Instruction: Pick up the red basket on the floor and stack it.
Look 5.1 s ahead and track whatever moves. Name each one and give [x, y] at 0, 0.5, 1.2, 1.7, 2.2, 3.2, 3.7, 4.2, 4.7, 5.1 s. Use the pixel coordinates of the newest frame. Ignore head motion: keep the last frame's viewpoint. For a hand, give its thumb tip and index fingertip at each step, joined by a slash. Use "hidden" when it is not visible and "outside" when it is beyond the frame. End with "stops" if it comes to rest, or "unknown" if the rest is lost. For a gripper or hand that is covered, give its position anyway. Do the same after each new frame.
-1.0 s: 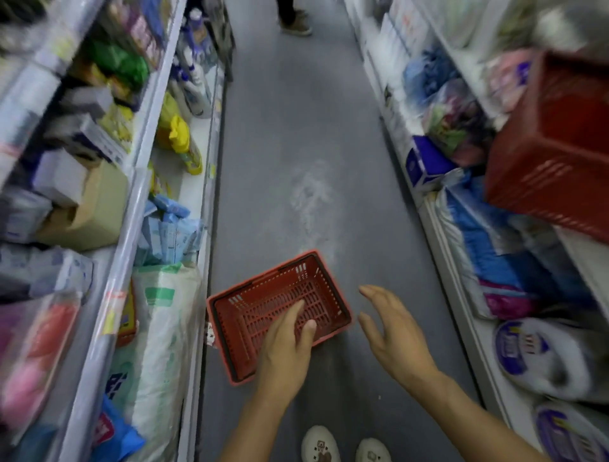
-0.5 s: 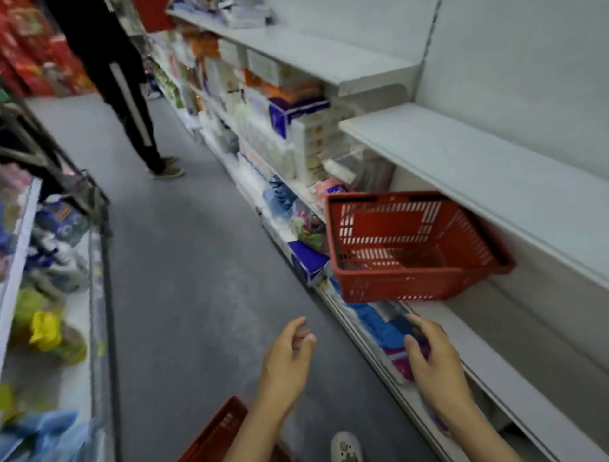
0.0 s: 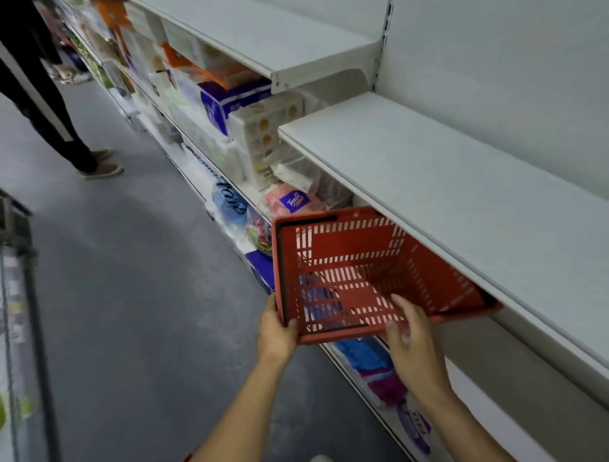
red shopping basket with black handles: [371, 274] [325, 315] outside outside outside outside outside outside outside hidden
left hand: [292, 324]/[284, 297] [216, 367]/[211, 323] outside outside outside outside outside unknown
right hand: [389, 321]/[389, 295] [412, 331]/[434, 298] outside/[293, 448] outside outside outside outside outside unknown

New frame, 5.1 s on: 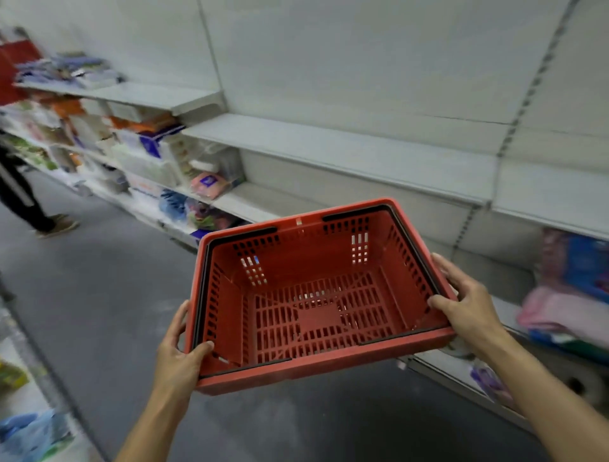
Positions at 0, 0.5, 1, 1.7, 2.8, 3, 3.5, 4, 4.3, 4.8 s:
red shopping basket with black handles: [319, 295] outside outside outside hidden hidden hidden outside hidden hidden
left hand: [211, 347]/[192, 299] [437, 362]/[423, 299] outside outside unknown
right hand: [434, 304]/[434, 253] outside unknown

